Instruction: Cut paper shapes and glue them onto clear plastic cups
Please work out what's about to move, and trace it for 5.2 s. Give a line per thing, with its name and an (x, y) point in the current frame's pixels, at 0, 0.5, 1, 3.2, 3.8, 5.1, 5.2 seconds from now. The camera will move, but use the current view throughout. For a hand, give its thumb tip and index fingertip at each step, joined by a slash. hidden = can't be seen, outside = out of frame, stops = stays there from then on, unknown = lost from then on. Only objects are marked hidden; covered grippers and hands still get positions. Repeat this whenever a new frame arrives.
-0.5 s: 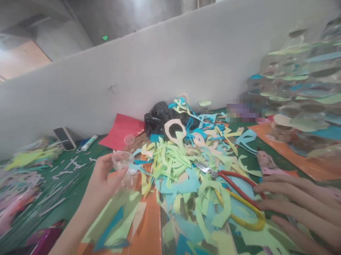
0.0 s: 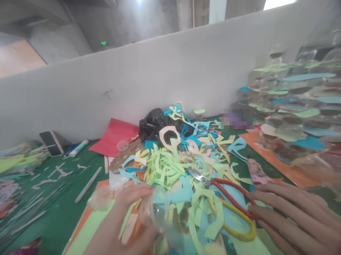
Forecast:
clear plastic cup: (157, 210) (177, 216) (164, 216) (179, 237) hidden hidden hidden
light green paper square: (93, 227) (93, 227) (93, 227) hidden (210, 245) outside outside
left hand: (147, 219)/(146, 195) (173, 226)/(174, 195) (163, 217)/(161, 196) unknown

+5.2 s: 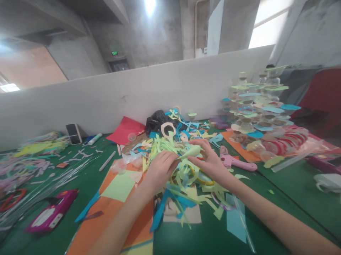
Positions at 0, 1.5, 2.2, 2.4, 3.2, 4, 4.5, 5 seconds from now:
light green paper square: (190, 152) (195, 159) (196, 159) (196, 155) (183, 153) (185, 159) (175, 153) (181, 149)
left hand: (179, 162)/(180, 162) (185, 162)/(183, 174) (180, 162)/(181, 171) (178, 163)/(177, 169) (165, 159)/(171, 160) (175, 162)/(180, 161) (175, 151)/(174, 154) (181, 155)/(182, 156)
right hand: (189, 157)/(188, 146) (194, 146)/(194, 154) (209, 138)/(206, 134) (223, 145)/(209, 139) (202, 151)/(195, 154) (196, 158)/(194, 160) (190, 165)/(181, 160) (192, 164)/(184, 165)

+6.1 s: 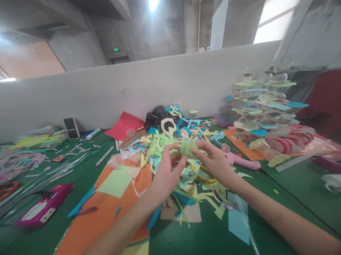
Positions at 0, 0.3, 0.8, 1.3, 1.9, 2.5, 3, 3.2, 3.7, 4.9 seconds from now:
light green paper square: (188, 147) (189, 152) (184, 146) (188, 148) (189, 147) (192, 146) (195, 155) (198, 161) (199, 161) (196, 160)
left hand: (186, 157)/(181, 152) (189, 160)/(189, 156) (185, 157)/(185, 158) (187, 158)/(186, 165) (189, 158)/(188, 166) (192, 158)/(189, 162) (192, 161)/(185, 164) (193, 161)/(187, 157) (193, 162)/(192, 162) (191, 160)/(187, 172)
right hand: (193, 152)/(194, 155) (192, 155)/(193, 157) (192, 157)/(191, 160) (193, 153)/(192, 157) (192, 152)/(194, 153) (194, 150)/(199, 147) (194, 149)/(198, 157) (195, 149)/(197, 157) (195, 149)/(200, 157) (194, 146)/(194, 153)

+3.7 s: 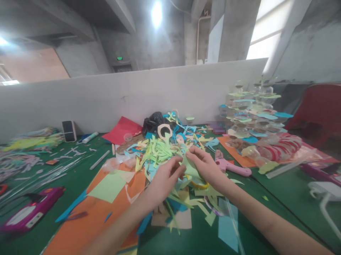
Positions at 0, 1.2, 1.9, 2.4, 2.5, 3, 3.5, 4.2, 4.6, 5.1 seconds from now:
light green paper square: (191, 164) (188, 163) (183, 154) (177, 149) (174, 148) (179, 153) (178, 152) (178, 161) (174, 157) (168, 151)
scissors with red and yellow handles: (197, 181) (197, 181) (197, 181) (197, 181) (197, 181) (197, 181) (197, 181) (197, 181) (197, 181) (193, 166)
left hand: (185, 165)/(185, 165) (183, 163)/(179, 175) (177, 160)/(175, 173) (168, 154)/(167, 166) (166, 152)/(165, 165) (173, 159)/(170, 168) (174, 159)/(173, 157) (177, 162)/(178, 159) (168, 157)/(169, 159) (163, 153)/(162, 155)
right hand: (187, 153)/(192, 160) (186, 150)/(187, 156) (175, 167)/(175, 166) (179, 160)/(184, 166) (181, 158)/(185, 165) (181, 159)/(190, 167) (180, 158)/(190, 167) (183, 167)/(181, 170) (185, 157)/(186, 154) (195, 170)/(199, 169)

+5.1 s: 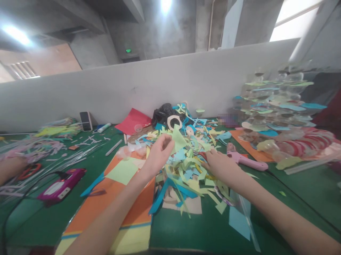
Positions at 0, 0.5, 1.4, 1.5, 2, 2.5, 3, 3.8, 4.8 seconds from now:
light green paper square: (178, 140) (175, 137) (168, 132) (169, 132) (175, 136) (174, 134) (179, 138) stops
scissors with red and yellow handles: (203, 157) (200, 149) (203, 136) (204, 134) (201, 133) (199, 136) (195, 139) (194, 141) (192, 142)
left hand: (173, 141)/(172, 143) (171, 140)/(170, 142) (167, 136)/(165, 138) (167, 137)/(166, 139) (171, 141)/(170, 144) (169, 140)/(170, 141) (173, 143)/(177, 135) (173, 141)/(173, 142) (173, 140)/(174, 141)
right hand: (205, 161)/(208, 160) (214, 158)/(208, 157) (212, 145)/(212, 140) (214, 144)/(213, 138) (199, 147)/(208, 134) (201, 146)/(207, 137) (200, 148)/(203, 138) (198, 151)/(201, 141) (196, 152)/(198, 141)

